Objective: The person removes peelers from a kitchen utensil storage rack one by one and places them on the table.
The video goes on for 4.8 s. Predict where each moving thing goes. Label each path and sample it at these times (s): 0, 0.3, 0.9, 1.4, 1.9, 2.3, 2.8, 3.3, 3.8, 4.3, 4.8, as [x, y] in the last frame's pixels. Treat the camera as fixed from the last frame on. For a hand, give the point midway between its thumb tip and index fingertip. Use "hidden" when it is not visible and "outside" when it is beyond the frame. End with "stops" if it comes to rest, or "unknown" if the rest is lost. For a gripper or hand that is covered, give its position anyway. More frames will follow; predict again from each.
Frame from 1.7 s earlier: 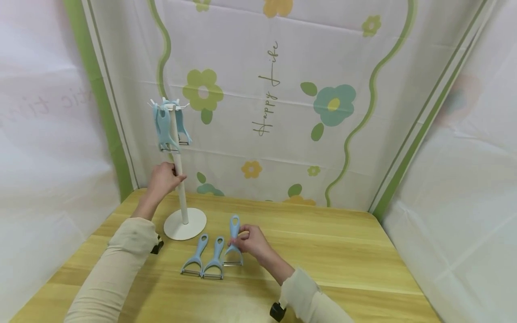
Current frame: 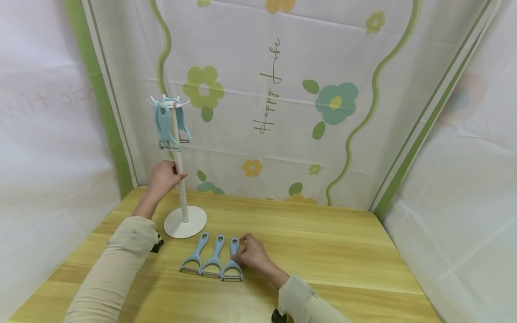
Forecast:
pale teal peeler: [165, 126] [165, 126] [164, 125] [170, 126] [177, 127] [181, 127] [181, 127] [181, 127] [181, 127] [181, 127] [187, 127]
light blue peeler: hidden hidden hidden [159, 121] [163, 122] [170, 123] stops
right hand: [235, 252] [236, 251] [239, 244] [238, 238] [235, 234] [227, 223] [216, 198] [209, 176] [199, 146] [189, 125] [184, 123]

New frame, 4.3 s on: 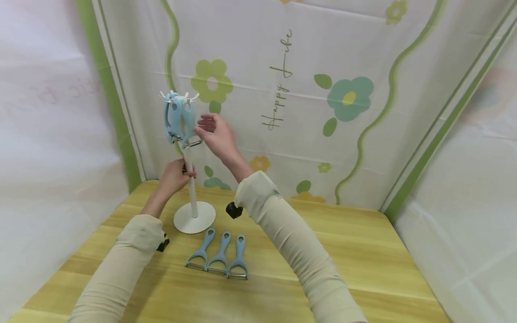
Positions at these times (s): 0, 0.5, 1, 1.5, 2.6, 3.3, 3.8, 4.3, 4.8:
pale teal peeler: [189, 124] [193, 124] [201, 120] [214, 130] [228, 163] [237, 182] [245, 196] [250, 210] [256, 225]
right hand: [196, 121] [191, 119] [197, 115] [211, 127] [226, 160] [236, 179] [243, 193] [249, 209] [255, 223]

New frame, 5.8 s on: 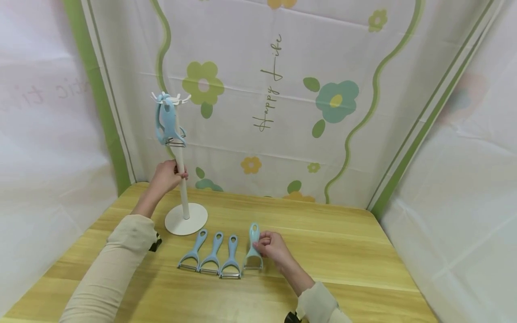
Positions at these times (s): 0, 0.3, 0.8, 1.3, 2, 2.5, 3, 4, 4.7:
pale teal peeler: [254, 248] [253, 254] [251, 256] stops
right hand: [253, 245] [253, 251] [251, 255] [251, 253] [256, 241] [257, 237] [254, 232] [227, 189] [207, 157]

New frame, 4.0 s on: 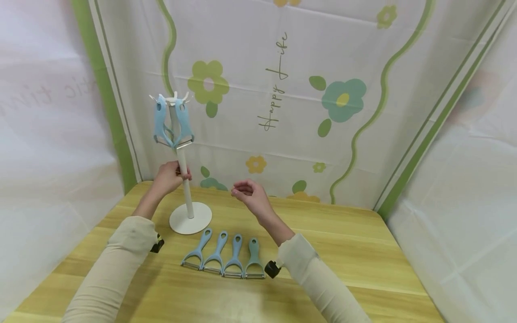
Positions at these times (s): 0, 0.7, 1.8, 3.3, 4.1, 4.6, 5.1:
light blue peeler: [183, 122] [183, 122] [184, 123] [199, 130] [220, 147] [230, 159] [241, 173]
right hand: [232, 189] [212, 156] [185, 120] [196, 132] [216, 150] [227, 161] [239, 173]

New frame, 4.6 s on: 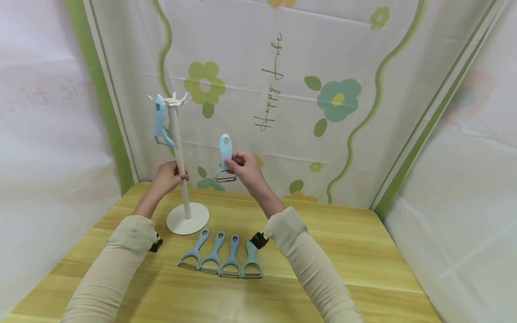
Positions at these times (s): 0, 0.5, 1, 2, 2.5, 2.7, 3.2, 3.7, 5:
light blue peeler: [226, 159] [237, 173] [246, 189] [260, 213] [264, 225] [267, 230] [273, 243] [273, 254] [271, 257]
right hand: [223, 161] [235, 173] [245, 188] [259, 215] [263, 227] [266, 231] [273, 243] [275, 253] [274, 254]

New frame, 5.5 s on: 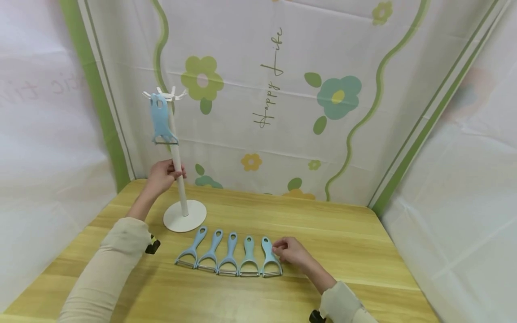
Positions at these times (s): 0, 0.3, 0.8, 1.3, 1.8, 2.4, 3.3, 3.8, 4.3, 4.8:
light blue peeler: [162, 119] [168, 120] [178, 121] [178, 120] [178, 120] [178, 120] [177, 121] [180, 122] [184, 117] [197, 124]
right hand: [273, 252] [273, 248] [270, 239] [252, 213] [226, 190] [205, 151] [178, 114] [175, 115] [179, 109] [192, 117]

